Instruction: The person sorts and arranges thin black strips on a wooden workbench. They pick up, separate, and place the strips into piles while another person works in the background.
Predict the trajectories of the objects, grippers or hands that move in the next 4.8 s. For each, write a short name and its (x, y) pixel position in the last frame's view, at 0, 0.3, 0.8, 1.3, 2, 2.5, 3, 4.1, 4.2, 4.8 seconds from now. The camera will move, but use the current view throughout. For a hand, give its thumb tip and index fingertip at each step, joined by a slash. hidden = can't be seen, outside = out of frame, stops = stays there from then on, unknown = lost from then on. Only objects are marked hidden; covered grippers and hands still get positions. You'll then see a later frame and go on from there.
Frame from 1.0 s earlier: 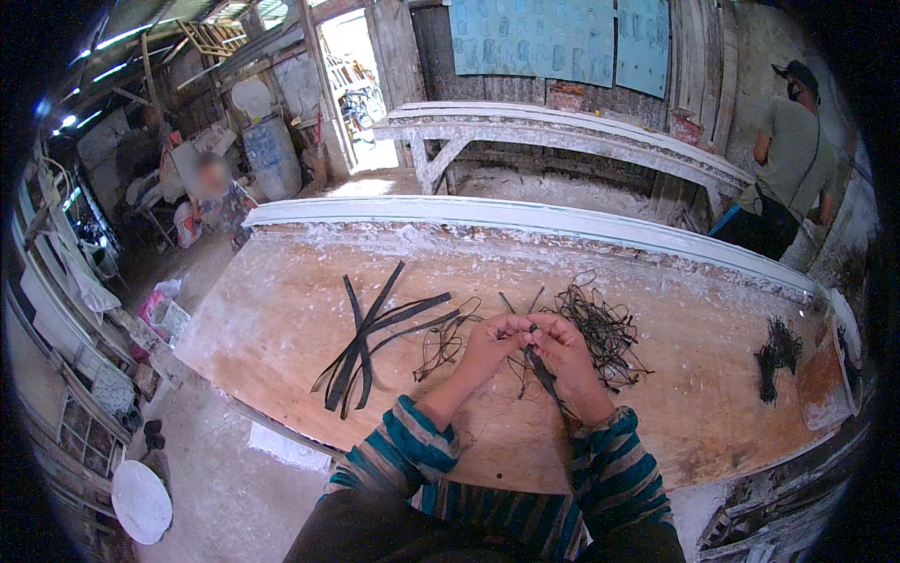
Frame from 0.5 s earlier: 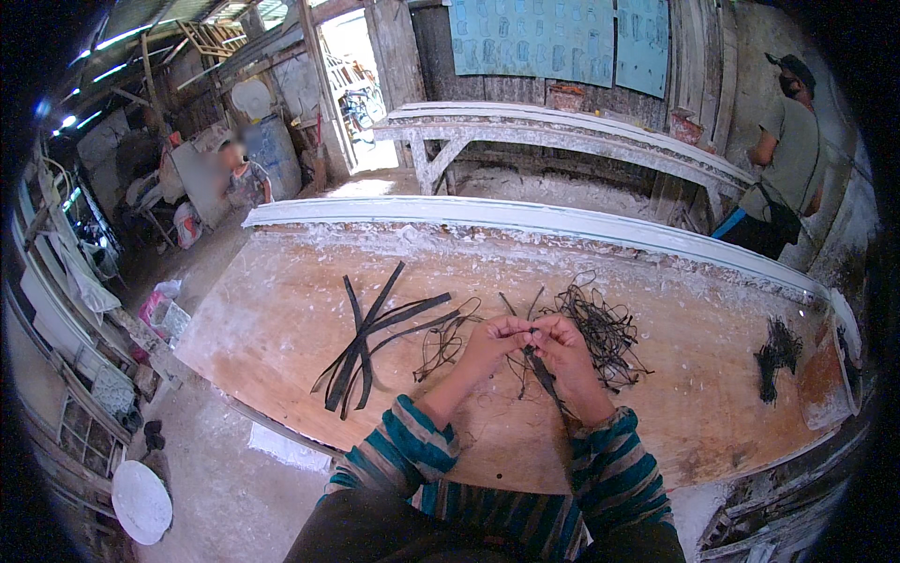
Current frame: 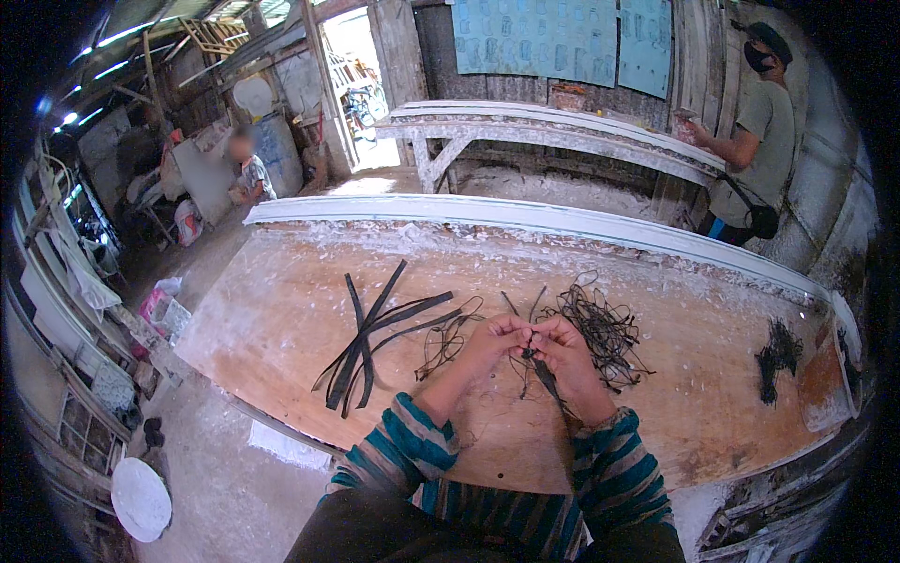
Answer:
short frayed black strip: (532, 338) (531, 340) (508, 328) (525, 337) (517, 337) (515, 340) (541, 331) (533, 323) (531, 324) (525, 333)
left hand: (525, 330)/(531, 331) (528, 329)/(534, 335) (465, 292)/(469, 293) (527, 340)/(531, 338) (516, 335)/(514, 338) (514, 331)/(513, 325) (535, 366)/(542, 326) (511, 323)/(507, 323) (509, 324)/(503, 327) (514, 327)/(505, 331)
right hand: (536, 336)/(535, 332) (538, 336)/(536, 331) (540, 336)/(546, 332) (533, 337)/(537, 335) (523, 347)/(528, 351) (512, 358)/(514, 347) (533, 334)/(541, 341) (563, 319)/(556, 307) (560, 323)/(552, 309) (551, 338)/(541, 329)

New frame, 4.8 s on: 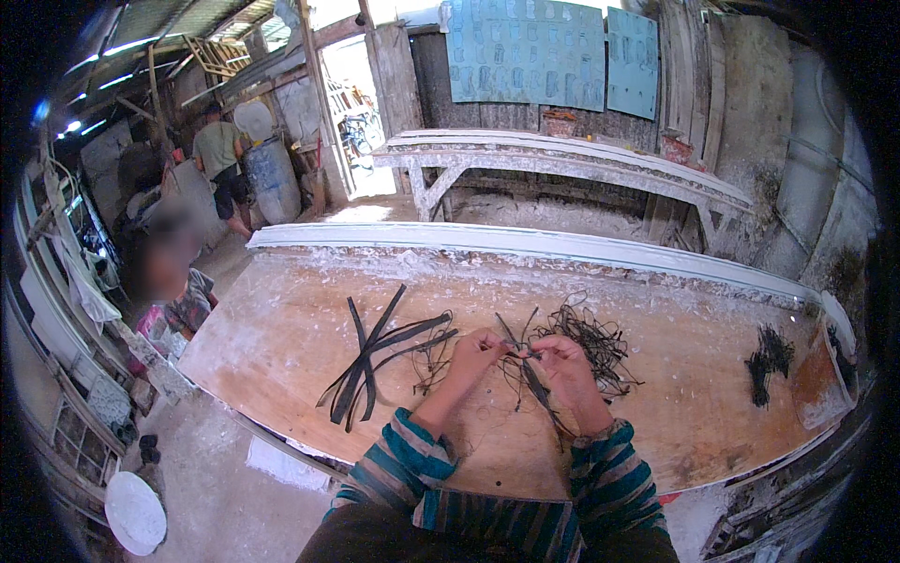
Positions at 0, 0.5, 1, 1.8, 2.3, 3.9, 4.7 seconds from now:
short frayed black strip: (520, 350) (524, 353) (528, 349) (524, 342) (491, 359) (524, 342) (513, 347)
left hand: (510, 345)/(501, 349) (518, 354)/(508, 358) (522, 356)/(510, 364) (499, 338)/(500, 340) (487, 335)/(486, 332) (507, 349)/(497, 352) (496, 334)/(491, 338)
right hand: (544, 353)/(534, 345) (539, 355)/(530, 342) (535, 351)/(537, 329) (549, 343)/(548, 336) (503, 387)/(493, 381) (551, 343)/(552, 335) (528, 359)/(524, 359)

